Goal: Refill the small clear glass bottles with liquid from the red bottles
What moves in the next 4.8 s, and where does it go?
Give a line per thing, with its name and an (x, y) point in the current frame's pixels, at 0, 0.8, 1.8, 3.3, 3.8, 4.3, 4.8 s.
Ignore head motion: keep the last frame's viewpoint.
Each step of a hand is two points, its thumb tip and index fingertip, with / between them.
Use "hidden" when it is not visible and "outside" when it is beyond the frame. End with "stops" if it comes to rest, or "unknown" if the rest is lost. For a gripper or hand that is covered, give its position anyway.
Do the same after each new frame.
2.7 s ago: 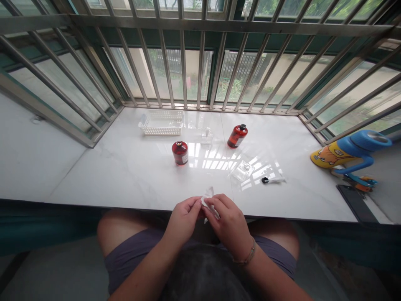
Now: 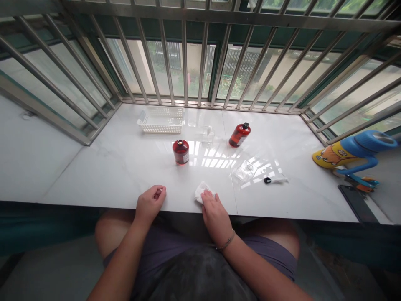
white paper tissue: (202, 193) (226, 175) (197, 185) (220, 179) (172, 186) (221, 182) (217, 194)
left hand: (164, 190)/(164, 190) (162, 190)/(163, 191) (162, 190)/(163, 192) (164, 191)/(158, 202) (155, 191)/(151, 202) (154, 192)/(150, 203) (188, 204)/(189, 205)
right hand: (206, 206)/(200, 195) (229, 182)/(226, 175) (203, 179)/(197, 184) (226, 187)/(219, 182) (175, 193)/(171, 192) (222, 181)/(221, 182) (222, 194)/(222, 196)

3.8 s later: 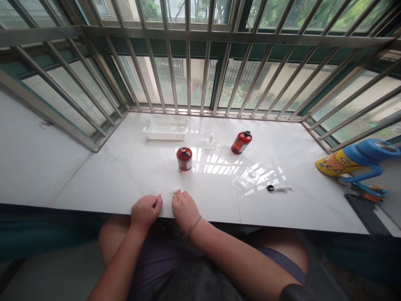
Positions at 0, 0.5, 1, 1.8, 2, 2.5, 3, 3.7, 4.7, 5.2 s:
white paper tissue: (175, 192) (225, 189) (221, 201) (216, 196) (221, 189) (173, 193) (202, 180) (174, 194) (194, 208) (215, 173)
left hand: (159, 197)/(155, 208) (158, 198)/(154, 209) (192, 210)/(193, 212) (203, 211)/(204, 211) (174, 201)/(168, 210) (161, 198)/(157, 208) (160, 199)/(157, 210) (160, 201)/(158, 211) (193, 210)/(193, 208) (173, 200)/(173, 200)
right hand: (178, 200)/(174, 198) (225, 188)/(224, 189) (226, 201)/(225, 203) (214, 203)/(212, 201) (223, 193)/(219, 194) (176, 199)/(174, 202) (203, 181)/(202, 184) (174, 192)/(175, 194) (199, 205)/(198, 207) (213, 175)/(213, 172)

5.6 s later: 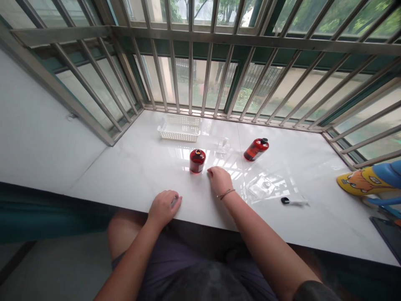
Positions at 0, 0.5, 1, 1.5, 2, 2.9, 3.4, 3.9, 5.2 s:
white paper tissue: (209, 172) (220, 168) (211, 175) (198, 189) (199, 182) (210, 188) (203, 208) (205, 200) (232, 189)
right hand: (211, 174)/(208, 175) (223, 169)/(218, 169) (213, 174)/(214, 177) (202, 187)/(204, 192) (203, 184)/(202, 188) (214, 189)/(214, 193) (210, 208)/(209, 213) (212, 202)/(209, 206) (234, 191)/(233, 195)

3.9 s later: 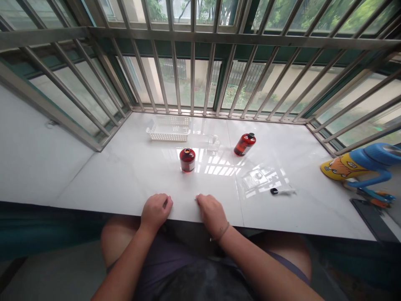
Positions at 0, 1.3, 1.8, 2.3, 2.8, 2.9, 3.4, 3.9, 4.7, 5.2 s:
white paper tissue: (197, 198) (224, 185) (224, 198) (211, 207) (202, 171) (190, 177) (227, 192) (214, 188) (203, 168) (179, 198)
right hand: (204, 200)/(201, 204) (225, 187)/(224, 191) (227, 199)/(226, 203) (218, 208)/(214, 210) (206, 173)/(203, 174) (194, 182)/(191, 185) (229, 193)/(229, 198) (220, 190)/(218, 193) (208, 170)/(204, 171) (182, 200)/(181, 204)

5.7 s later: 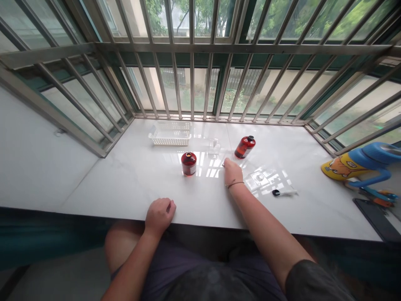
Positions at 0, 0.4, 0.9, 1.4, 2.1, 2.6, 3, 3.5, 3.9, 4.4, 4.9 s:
white paper tissue: (224, 163) (228, 202) (225, 201) (191, 221) (299, 196) (308, 174) (298, 164) stops
red bottle with white label: (189, 164) (189, 164) (189, 164) (189, 164) (189, 164) (189, 164) (189, 164) (189, 164) (194, 166) (207, 180) (208, 182)
left hand: (171, 201)/(170, 210) (172, 201)/(170, 209) (172, 201)/(170, 210) (172, 201)/(169, 210) (172, 201)/(169, 210) (172, 201)/(169, 209) (172, 199)/(169, 209) (196, 168)/(180, 155) (204, 169)/(192, 159) (216, 188)/(205, 173) (215, 193)/(202, 175)
right hand: (229, 167)/(224, 167) (235, 207)/(229, 209) (228, 207)/(224, 211) (197, 220)/(207, 224) (303, 194)/(313, 200) (320, 168)/(319, 169) (287, 173)/(287, 177) (250, 185)/(266, 173) (254, 189)/(262, 176) (287, 200)/(281, 186) (294, 185)/(299, 193)

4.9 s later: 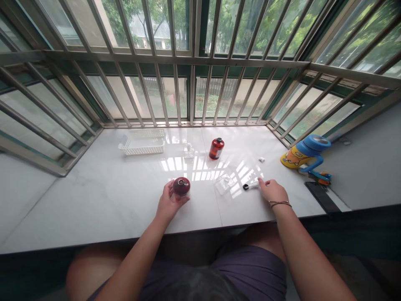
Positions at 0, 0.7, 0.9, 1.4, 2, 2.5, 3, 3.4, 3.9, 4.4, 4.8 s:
small black bottle cap: (246, 186) (246, 186) (246, 186) (246, 186) (242, 182) (227, 185) (185, 185) (178, 185) stops
clear plastic dropper: (255, 185) (255, 181) (247, 174) (229, 176) hidden hidden hidden hidden hidden hidden hidden
left hand: (188, 198)/(176, 181) (186, 205)/(172, 184) (181, 211)/(167, 194) (173, 214)/(166, 205) (174, 215)/(169, 208) (174, 215)/(169, 209) (176, 212)/(168, 198) (189, 196)/(177, 179) stops
right hand: (260, 179)/(265, 185) (265, 173)/(265, 175) (257, 170)/(259, 167) (236, 177)/(237, 172) (241, 184)/(244, 179) (227, 191)/(227, 183) (188, 188)/(187, 184) (183, 187)/(181, 187) (180, 189)/(183, 183) stops

